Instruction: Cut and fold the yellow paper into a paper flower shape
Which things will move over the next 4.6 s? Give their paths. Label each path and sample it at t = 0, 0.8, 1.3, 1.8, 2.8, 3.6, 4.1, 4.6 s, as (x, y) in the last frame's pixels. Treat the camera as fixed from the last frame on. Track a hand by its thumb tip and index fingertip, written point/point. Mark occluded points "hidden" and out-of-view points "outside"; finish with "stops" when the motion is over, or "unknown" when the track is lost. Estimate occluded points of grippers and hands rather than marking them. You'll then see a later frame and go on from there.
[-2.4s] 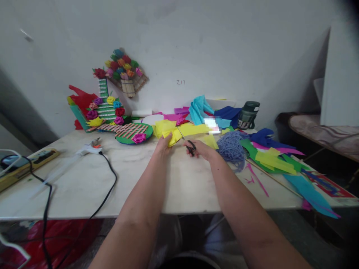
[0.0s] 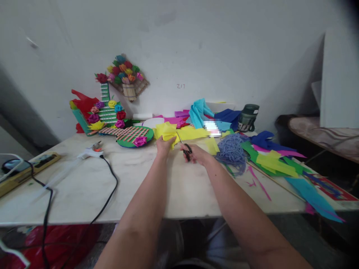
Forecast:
right hand: (181, 145)/(181, 150) (179, 145)/(180, 151) (179, 147)/(180, 151) (180, 145)/(182, 150) (179, 145)/(182, 149) (179, 144)/(183, 149) (179, 142)/(184, 143) (179, 143)/(186, 141)

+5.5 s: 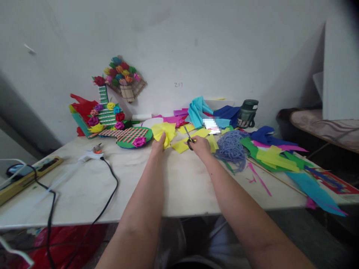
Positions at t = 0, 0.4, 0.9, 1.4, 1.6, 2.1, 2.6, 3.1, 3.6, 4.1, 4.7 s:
black-handled scissors: (190, 139) (190, 140) (190, 141) (191, 139) (191, 138) (188, 140) (194, 134) (190, 134) (193, 142) (191, 144) (193, 147)
long yellow paper strip: (196, 136) (196, 136) (196, 136) (196, 135) (195, 133) (194, 137) (189, 132) (205, 144) (201, 146) stops
yellow paper piece: (163, 133) (160, 134) (153, 142) (153, 142) (153, 142) (153, 142) (153, 142) (153, 142) (153, 142) (158, 144) (162, 146)
left hand: (166, 133)/(166, 133) (165, 137)/(159, 143) (174, 143)/(172, 139) (174, 143)/(173, 142) (176, 138)/(172, 139) (175, 139)/(170, 139) (175, 137)/(170, 131) (182, 143)/(178, 136) (173, 137)/(172, 133) (156, 141)/(156, 135) (155, 141)/(157, 135)
right hand: (187, 142)/(190, 140) (188, 144)/(192, 141) (189, 144)/(192, 142) (190, 141)/(193, 139) (189, 140)/(192, 137) (188, 143)/(190, 139) (193, 137)/(195, 134) (190, 139)/(191, 133) (194, 145)/(196, 144) (193, 146)/(194, 144) (164, 153)/(167, 145)

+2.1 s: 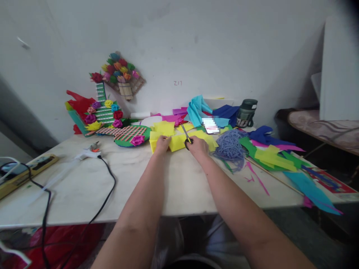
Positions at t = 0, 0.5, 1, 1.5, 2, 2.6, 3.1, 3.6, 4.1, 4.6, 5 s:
black-handled scissors: (187, 139) (193, 133) (189, 133) (192, 141) (190, 143) stops
long yellow paper strip: (193, 136) (188, 131) (204, 143) (200, 145) stops
yellow paper piece: (154, 139) (154, 139) (154, 139) (154, 139) (157, 142) (161, 145) (159, 139) (162, 134) (166, 135) (164, 137) (163, 137)
left hand: (173, 138)/(169, 138) (174, 136)/(169, 130) (181, 142)/(177, 135) (171, 136)/(170, 132) (154, 140)/(154, 134) (153, 139)/(155, 133) (155, 133)/(157, 127) (161, 126)/(158, 123) (165, 130)/(168, 135) (162, 136)/(157, 126) (161, 137)/(158, 128)
right hand: (187, 142)/(189, 138) (192, 136)/(194, 133) (189, 137)/(190, 132) (192, 144)/(195, 143) (192, 145)/(193, 143) (162, 152)/(165, 144) (164, 141)/(164, 142) (168, 137)/(169, 141) (177, 135)/(178, 135) (176, 140)/(174, 131) (177, 140)/(174, 131)

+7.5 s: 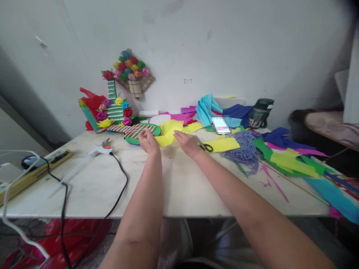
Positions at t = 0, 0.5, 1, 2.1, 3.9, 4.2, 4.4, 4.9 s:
black-handled scissors: (204, 146) (204, 146) hidden (201, 143) (220, 151) stops
yellow paper piece: (165, 139) (182, 133) (185, 139) (173, 129) (189, 144) (188, 147) stops
left hand: (147, 129)/(146, 130) (176, 132)/(178, 130) (183, 141)/(182, 135) (163, 130)/(165, 137) unknown
right hand: (179, 138)/(173, 136) (191, 138)/(185, 132) (194, 133)/(193, 135) (198, 143)/(204, 141) (199, 134)/(201, 136) (197, 143)/(198, 137) stops

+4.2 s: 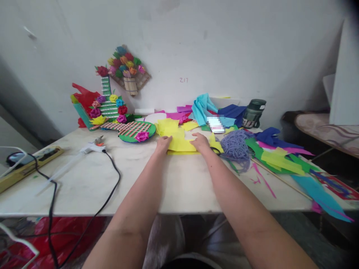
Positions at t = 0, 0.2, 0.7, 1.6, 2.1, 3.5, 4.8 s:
yellow paper piece: (182, 145) (182, 147) (181, 147) (181, 148) (181, 148) (175, 149) (173, 148)
left hand: (172, 137)/(170, 138) (173, 140)/(170, 143) (172, 144)/(169, 144) (176, 147)/(174, 141) (176, 149)/(173, 141) unknown
right hand: (191, 142)/(192, 135) (192, 142)/(192, 136) (191, 143)/(192, 137) (191, 143)/(191, 138) (191, 143)/(191, 138) (175, 151)/(176, 143) (174, 153)/(176, 143)

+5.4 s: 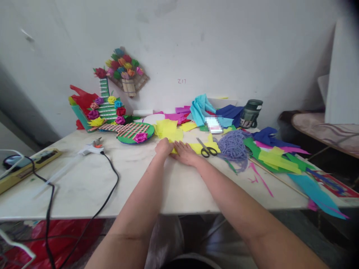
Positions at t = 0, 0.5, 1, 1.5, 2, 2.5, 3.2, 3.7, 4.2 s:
long yellow paper strip: (196, 148) (192, 146) (193, 145) (187, 148) (190, 147) (190, 148) (191, 147) (200, 143) (192, 145)
yellow paper piece: (174, 149) (170, 147) (169, 148) (167, 148) (171, 145) (172, 145) (175, 145) (178, 148) (177, 149)
right hand: (171, 154)/(174, 144) (175, 149)/(175, 144) (175, 150)/(172, 144) (169, 155)/(169, 148) (168, 156)/(169, 149) (168, 157)/(170, 151) (171, 158)/(173, 150) (184, 148)/(179, 140) (178, 150)/(175, 143)

